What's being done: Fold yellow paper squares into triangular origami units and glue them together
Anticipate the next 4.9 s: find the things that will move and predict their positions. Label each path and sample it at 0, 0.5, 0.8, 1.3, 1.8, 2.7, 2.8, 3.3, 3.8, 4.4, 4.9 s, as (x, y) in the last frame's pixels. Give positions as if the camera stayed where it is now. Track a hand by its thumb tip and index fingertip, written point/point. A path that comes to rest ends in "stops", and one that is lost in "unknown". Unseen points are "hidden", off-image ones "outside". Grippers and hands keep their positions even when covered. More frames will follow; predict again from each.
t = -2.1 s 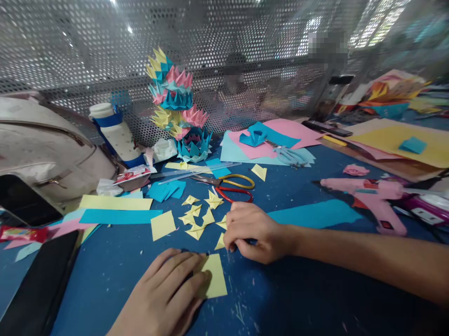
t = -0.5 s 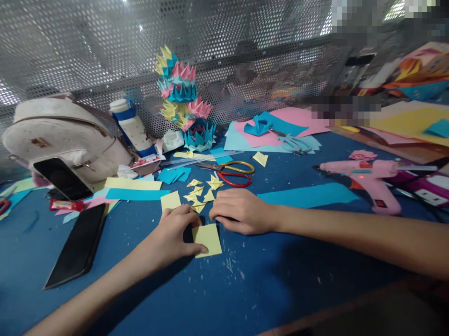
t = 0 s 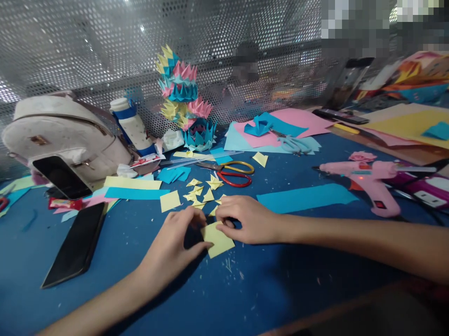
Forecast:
left hand: (207, 237)/(206, 224) (197, 253)/(212, 244) (195, 255)/(208, 245) (190, 253)/(206, 239) (191, 256)/(208, 243) (196, 255)/(210, 249) (196, 257)/(211, 250) (191, 259)/(211, 245) (193, 264)/(209, 248) (191, 257)/(209, 243) (189, 256)/(212, 245)
right hand: (217, 224)/(231, 228) (212, 241)/(215, 234) (217, 252)/(211, 242) (216, 251)/(211, 243) (215, 249)/(208, 241) (207, 245)/(199, 230) (205, 246)/(197, 229) (245, 277)/(247, 269) (211, 246)/(220, 235) (214, 230)/(226, 235) (213, 233)/(225, 237)

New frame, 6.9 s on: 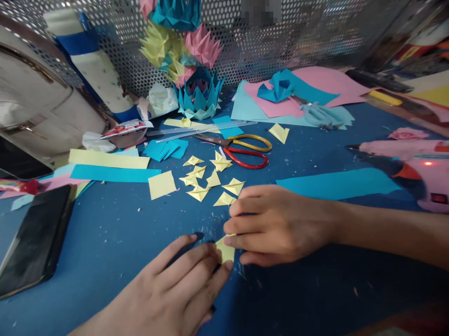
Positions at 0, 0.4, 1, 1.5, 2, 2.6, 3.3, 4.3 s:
yellow origami paper square: (224, 251) (223, 250) (222, 253) (224, 254) (217, 240) (217, 238) (219, 256) (223, 255)
left hand: (221, 303)/(232, 268) (227, 320)/(230, 277) (230, 333)/(226, 280) (210, 289)/(227, 261) (212, 245)/(210, 244) (204, 238)/(205, 242) (207, 235)/(204, 254) (200, 288)/(217, 268)
right hand: (238, 260)/(231, 242) (245, 244)/(248, 236) (226, 298)/(197, 254) (240, 259)/(235, 237) (224, 235)/(232, 238) (223, 232)/(238, 236) (216, 253)/(235, 242) (237, 265)/(228, 255)

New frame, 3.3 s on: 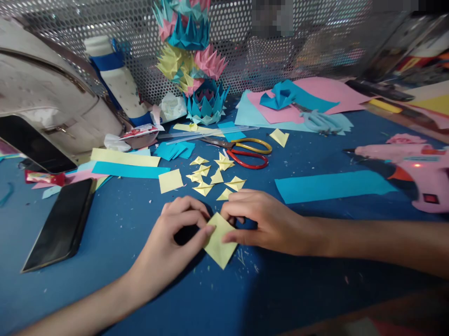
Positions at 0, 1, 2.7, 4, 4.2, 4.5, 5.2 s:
left hand: (211, 222)/(208, 239) (204, 264)/(219, 253) (213, 274)/(225, 261) (205, 239)/(216, 241) (203, 250)/(217, 245) (204, 254)/(218, 247) (206, 260)/(220, 251)
right hand: (218, 235)/(235, 230) (237, 248)/(229, 241) (238, 244)/(243, 239) (235, 236)/(222, 237) (235, 234)/(224, 238) (236, 236)/(226, 239) (240, 251)/(249, 250)

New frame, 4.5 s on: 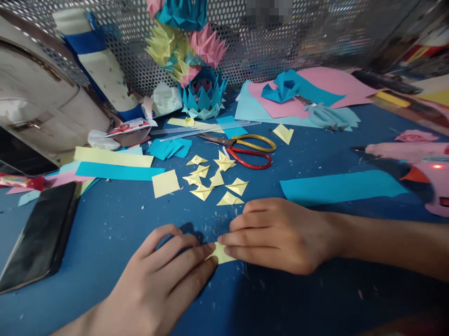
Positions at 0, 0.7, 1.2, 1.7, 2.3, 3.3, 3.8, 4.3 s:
yellow origami paper square: (222, 253) (222, 251) (223, 255) (219, 253) (221, 245) (228, 261) (229, 251) (229, 252)
left hand: (204, 274)/(219, 261) (206, 280)/(221, 265) (203, 282)/(216, 260) (223, 260)/(212, 246) (208, 236)/(216, 243) (216, 301)/(225, 277) (209, 280)/(226, 258) (207, 275)/(226, 249)
right hand: (241, 252)/(229, 252) (243, 264)/(253, 262) (229, 279)/(231, 240) (226, 271)/(225, 239) (232, 232)/(229, 230) (237, 250)/(252, 252) (238, 237)/(246, 240) (233, 237)/(233, 233)

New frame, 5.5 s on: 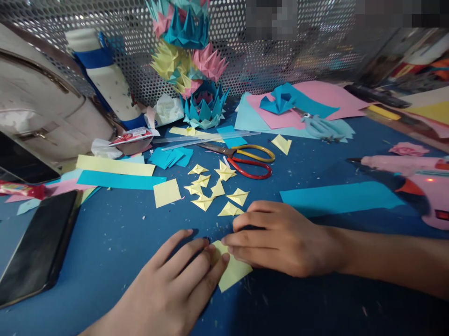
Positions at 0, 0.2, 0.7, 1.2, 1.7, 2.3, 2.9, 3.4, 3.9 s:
yellow origami paper square: (229, 264) (229, 265) (231, 267) (230, 267) (231, 267) (229, 265) (229, 265) (238, 270) (246, 263)
left hand: (212, 285)/(230, 258) (214, 285)/(230, 257) (210, 280)/(231, 259) (206, 280)/(227, 260) (210, 284)/(225, 270) (212, 309)/(226, 286) (223, 242)/(220, 238) (227, 245)/(222, 256) (227, 271)/(234, 281)
right hand: (237, 251)/(238, 254) (231, 252)/(222, 243) (249, 283)/(254, 262) (244, 279)/(250, 266) (245, 250)/(245, 252) (237, 251)/(235, 253) (228, 251)/(237, 239) (233, 242)/(243, 244) (231, 247)/(234, 249)

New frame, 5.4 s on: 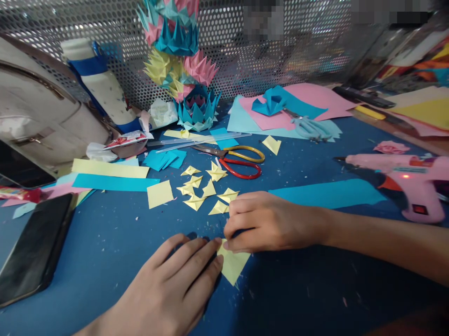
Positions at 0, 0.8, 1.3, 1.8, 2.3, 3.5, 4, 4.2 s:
yellow origami paper square: (234, 258) (233, 259) (231, 258) (231, 259) (232, 259) (213, 261) stops
left hand: (210, 281)/(225, 260) (212, 288)/(227, 265) (211, 289)/(226, 265) (213, 284)/(227, 261) (217, 288)/(233, 261) (205, 248)/(208, 250) (204, 250)/(210, 252) (206, 251)/(210, 254)
right hand: (235, 248)/(231, 249) (234, 252)/(226, 244) (233, 254)/(241, 241) (234, 239)/(238, 245) (238, 256)/(250, 245) (225, 261)/(221, 248) (226, 262)/(219, 244) (227, 262)/(218, 244)

